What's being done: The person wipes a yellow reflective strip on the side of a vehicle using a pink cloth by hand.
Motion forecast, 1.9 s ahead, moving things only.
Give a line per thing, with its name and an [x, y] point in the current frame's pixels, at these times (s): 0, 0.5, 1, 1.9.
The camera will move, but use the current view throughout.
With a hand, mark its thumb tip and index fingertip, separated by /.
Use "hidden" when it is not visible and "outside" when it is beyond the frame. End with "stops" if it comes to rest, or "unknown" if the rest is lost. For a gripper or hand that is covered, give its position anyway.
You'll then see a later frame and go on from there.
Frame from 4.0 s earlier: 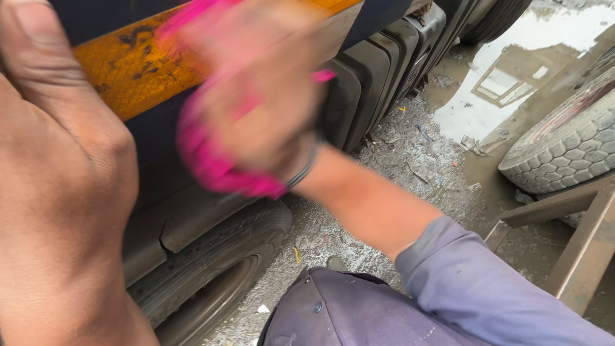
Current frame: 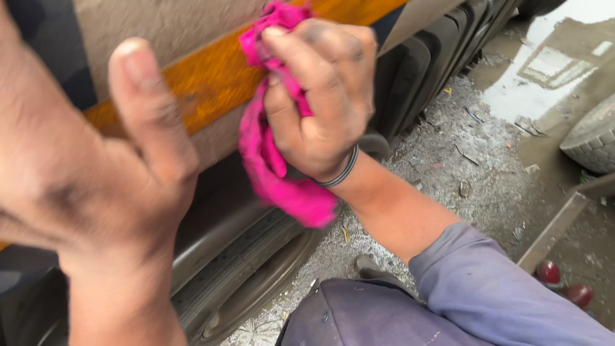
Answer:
pink cloth: [273, 125] [268, 145] [385, 91] [224, 180]
left hand: [125, 97]/[49, 44] [122, 110]/[33, 51] [123, 124]/[55, 83] [130, 131]/[70, 111]
right hand: [296, 66]/[299, 40] [309, 49]/[323, 24] outside [259, 143]/[236, 119]

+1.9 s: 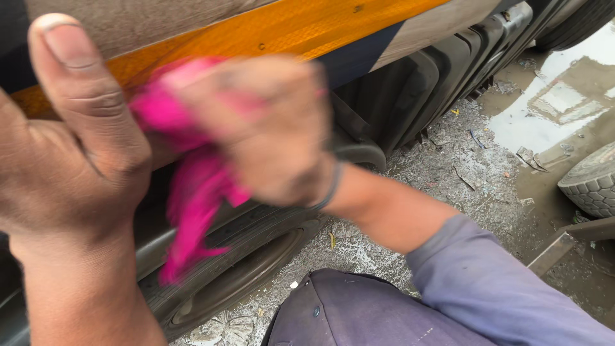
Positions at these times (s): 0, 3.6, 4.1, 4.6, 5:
pink cloth: [197, 154] [281, 89] [372, 78] [397, 106] [318, 99]
right hand: [242, 122]/[216, 89] [336, 53]/[346, 15] [391, 25]/outside [378, 35]/outside [329, 75]/[350, 25]

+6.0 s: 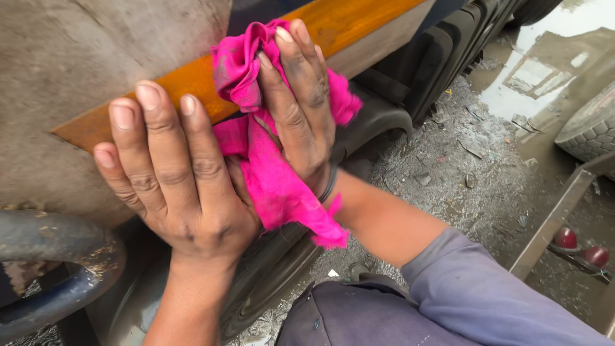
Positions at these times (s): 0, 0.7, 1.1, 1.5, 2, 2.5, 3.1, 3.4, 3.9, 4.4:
pink cloth: [267, 130] [291, 119] [272, 153] [381, 60] [369, 90] [310, 99] [317, 110] [261, 126] [218, 144] [240, 158]
left hand: [227, 149]/[183, 95] [288, 164]/[205, 97] [310, 173]/[219, 111] [319, 168]/[216, 111] [323, 176]/[221, 112] [270, 151]/[191, 103] [255, 165]/[194, 131] [204, 194]/[157, 168] [200, 211]/[165, 184] [182, 219]/[158, 187]
right hand: [274, 119]/[268, 72] [299, 98]/[293, 59] [268, 122]/[251, 73] [343, 37]/outside [348, 72]/[369, 18] [320, 79]/[333, 28] [314, 84]/[324, 36] [264, 97]/[272, 47] [226, 138]/[203, 104] [244, 126]/[217, 96]

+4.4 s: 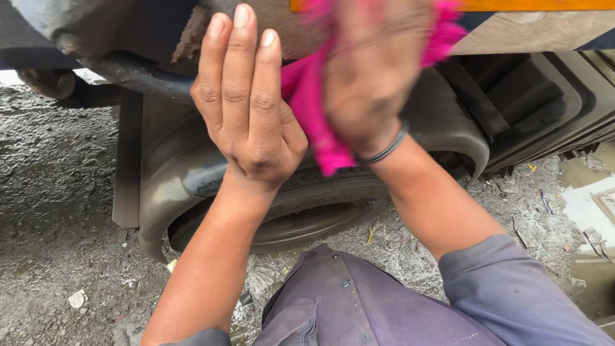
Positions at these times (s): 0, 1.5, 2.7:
pink cloth: [327, 77] [401, 90] [512, 75]
left hand: [263, 81]/[267, 34] [275, 85]/[269, 38] [266, 107]/[244, 54]
right hand: [348, 51]/[349, 1] [414, 38]/outside [604, 30]/outside

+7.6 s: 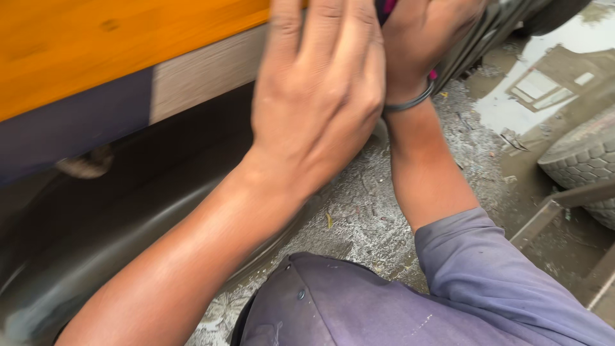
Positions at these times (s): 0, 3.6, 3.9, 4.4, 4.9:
pink cloth: [389, 8] [360, 9] [195, 35] [151, 40] [236, 131]
left hand: [346, 65]/[347, 6] [183, 122]/[131, 55] [118, 154]/[24, 91] [79, 251]/[9, 212] [60, 243]/outside
right hand: outside outside [201, 35]/outside [144, 59]/[140, 8] [261, 35]/[231, 4]

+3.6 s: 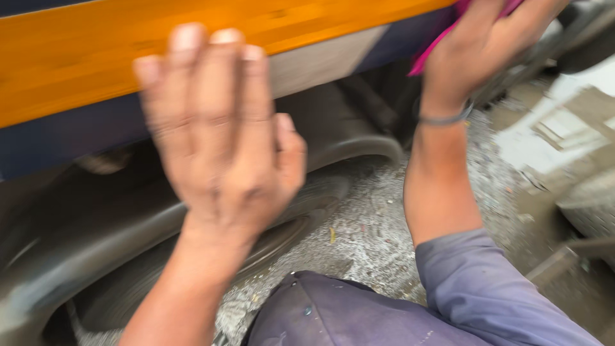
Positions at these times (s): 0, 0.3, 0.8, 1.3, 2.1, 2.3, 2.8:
pink cloth: [444, 34] [306, 39] [264, 39] [300, 131] [86, 334] [53, 332] [82, 258]
left hand: [276, 117]/[249, 50] [221, 138]/[166, 70] [189, 222]/[149, 178] [170, 212]/[124, 177] [48, 323]/outside [0, 329]/outside outside
right hand: outside [308, 40]/outside [252, 54]/[262, 9] [352, 46]/[327, 14] [76, 328]/[109, 282] [86, 299]/[85, 271] [87, 213]/[100, 208]

